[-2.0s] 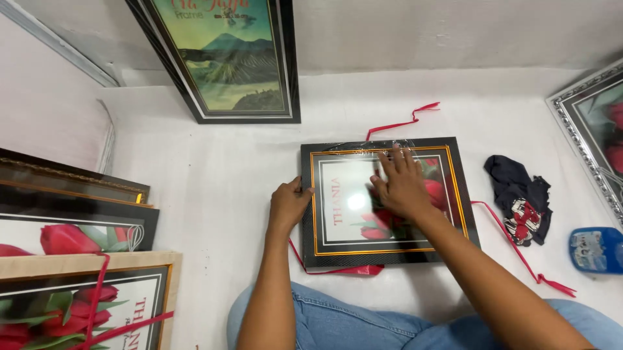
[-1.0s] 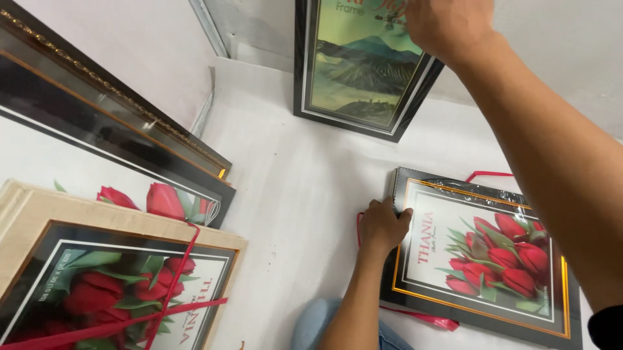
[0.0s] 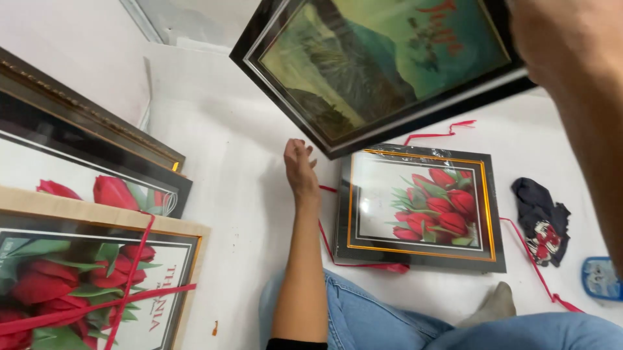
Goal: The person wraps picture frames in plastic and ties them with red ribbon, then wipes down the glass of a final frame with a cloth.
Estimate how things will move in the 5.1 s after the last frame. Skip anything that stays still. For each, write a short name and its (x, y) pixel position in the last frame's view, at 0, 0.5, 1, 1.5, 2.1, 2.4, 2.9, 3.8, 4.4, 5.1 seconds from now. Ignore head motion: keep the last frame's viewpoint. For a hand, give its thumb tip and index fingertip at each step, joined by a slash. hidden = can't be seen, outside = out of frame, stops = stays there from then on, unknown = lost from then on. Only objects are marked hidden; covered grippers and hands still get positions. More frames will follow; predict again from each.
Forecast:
black picture frame with green mountain print: (380, 53) (456, 190) (438, 202) stops
red ribbon: (430, 135) (430, 135) (430, 135) (430, 135) (430, 135) (430, 135) (368, 266) (370, 272) (426, 222) (433, 227)
left hand: (296, 138)/(294, 138) (371, 183)/(366, 187) (367, 192)/(355, 183) (370, 197)/(354, 188) (365, 199)/(357, 194) (368, 201)/(355, 190) (330, 210)/(309, 195) (371, 230)/(359, 245) (447, 240)/(460, 236) (462, 222)/(454, 226)
right hand: outside (556, 204)/(545, 205) (524, 205)/(524, 209) (513, 207)/(516, 213) (507, 216)/(514, 216) (510, 217)/(516, 217) (537, 237)/(555, 233) (537, 210)/(531, 208) (453, 236)/(446, 236) (443, 138)/(439, 123)

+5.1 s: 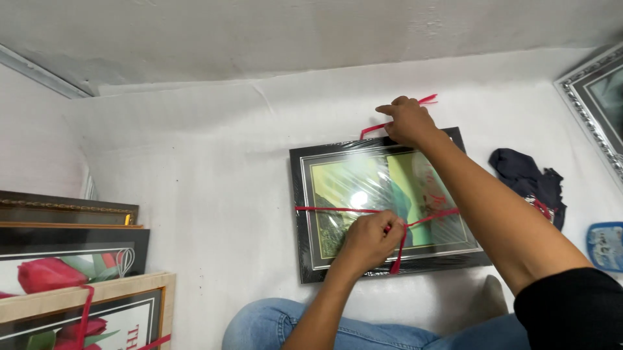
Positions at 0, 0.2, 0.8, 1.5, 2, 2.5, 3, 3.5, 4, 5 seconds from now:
red ribbon: (401, 222) (395, 215) (399, 210) (394, 212) (396, 211) (395, 208) (388, 202) (392, 205) (382, 207) (383, 213)
left hand: (400, 228)/(397, 232) (397, 221)/(397, 225) (397, 225)/(395, 224) (393, 213)/(391, 218) (394, 218)/(396, 226) (391, 211)/(389, 215) (390, 198)/(384, 201) (384, 197)/(378, 203) (377, 199)/(377, 208) (382, 198)/(383, 205)
right hand: (388, 127)/(381, 111) (384, 129)/(383, 127) (415, 207)/(413, 207) (396, 225)/(397, 201) (401, 209)/(394, 217) (406, 216)/(402, 225) (397, 206)/(394, 209) (408, 204)/(408, 211) (379, 238)/(380, 244) (381, 227)/(390, 219)

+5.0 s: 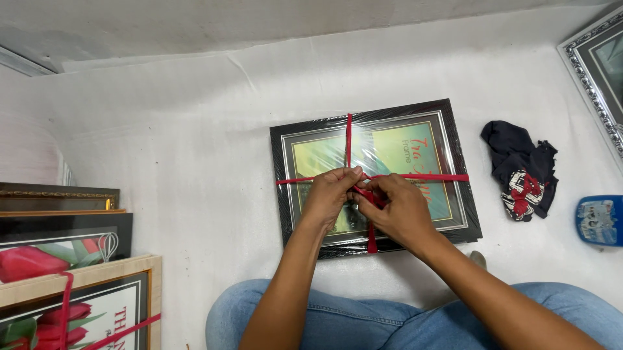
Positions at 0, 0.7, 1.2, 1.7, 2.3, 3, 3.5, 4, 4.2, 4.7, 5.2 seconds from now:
red ribbon: (362, 185) (373, 178) stops
left hand: (361, 169)/(364, 176) (347, 172)/(342, 183) (369, 172)/(367, 189) (371, 179)/(362, 194) (372, 174)/(364, 191) (369, 172)/(362, 191) (351, 162)/(353, 177) (357, 164)/(357, 184) (355, 162)/(357, 181) (370, 174)/(363, 186) (378, 178)/(369, 174)
right hand: (360, 199)/(369, 191) (404, 177)/(406, 185) (401, 156)/(404, 160) (384, 174)/(389, 176) (386, 179)/(390, 178) (396, 181)/(394, 181) (381, 180)/(392, 192) (385, 182)/(397, 190) (385, 182)/(396, 190) (392, 178)/(398, 185) (392, 181)/(395, 187)

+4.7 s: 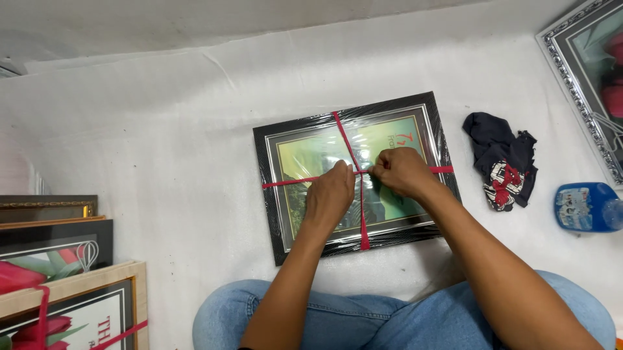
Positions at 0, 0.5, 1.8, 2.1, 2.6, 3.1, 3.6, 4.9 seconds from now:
left hand: (351, 169)/(345, 181) (359, 173)/(351, 169) (357, 176)/(352, 178) (357, 176)/(353, 177) (358, 177)/(354, 176) (356, 175)/(353, 177) (357, 175)/(353, 176) (351, 182)/(348, 183)
right hand: (374, 172)/(380, 179) (374, 175)/(377, 181) (375, 164)/(377, 159) (378, 177)/(370, 174) (374, 178)/(368, 175) (377, 180)/(372, 178) (374, 191)/(374, 181) (375, 170)/(372, 168)

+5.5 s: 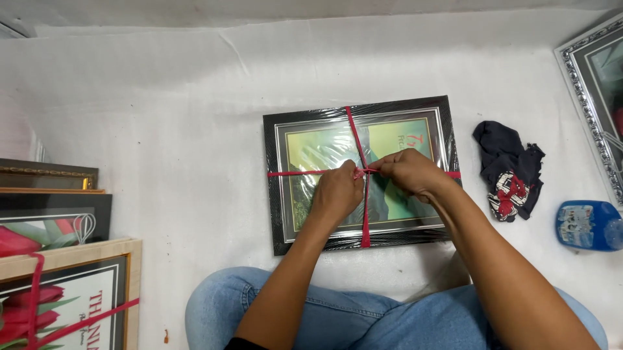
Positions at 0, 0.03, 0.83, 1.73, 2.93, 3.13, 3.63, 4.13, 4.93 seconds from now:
left hand: (356, 179)/(354, 180) (356, 179)/(354, 180) (359, 161)/(355, 164) (362, 176)/(362, 163) (366, 182)/(356, 190) (364, 175)/(354, 194) (367, 179)/(358, 188) (380, 187)/(372, 192) (372, 183)/(375, 170)
right hand: (386, 171)/(375, 172) (386, 171)/(375, 172) (372, 171)/(368, 172) (375, 168)/(370, 170) (371, 172)/(369, 171) (379, 169)/(381, 166) (383, 173)/(385, 172) (385, 168)/(386, 169) (392, 181)/(395, 185)

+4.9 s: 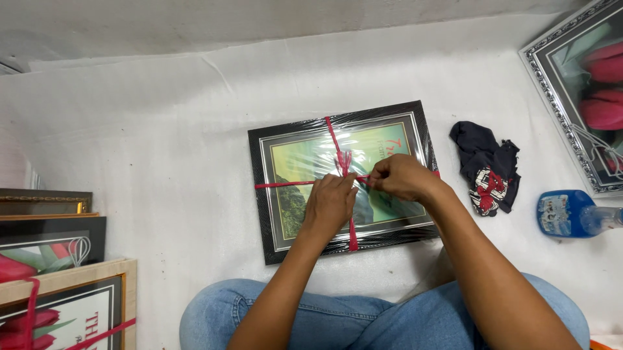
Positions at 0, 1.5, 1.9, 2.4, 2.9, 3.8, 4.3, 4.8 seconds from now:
left hand: (354, 189)/(357, 176) (346, 168)/(349, 168) (349, 174)/(354, 170) (347, 169)/(350, 171) (350, 182)/(352, 176) (347, 176)/(347, 174) (346, 182)/(341, 184) (342, 183)/(340, 186)
right hand: (374, 186)/(377, 190) (357, 177)/(354, 174) (354, 176)/(351, 174) (358, 174)/(357, 171) (360, 171)/(357, 167) (357, 176)/(352, 175) (364, 176)/(356, 171) (364, 171)/(358, 169)

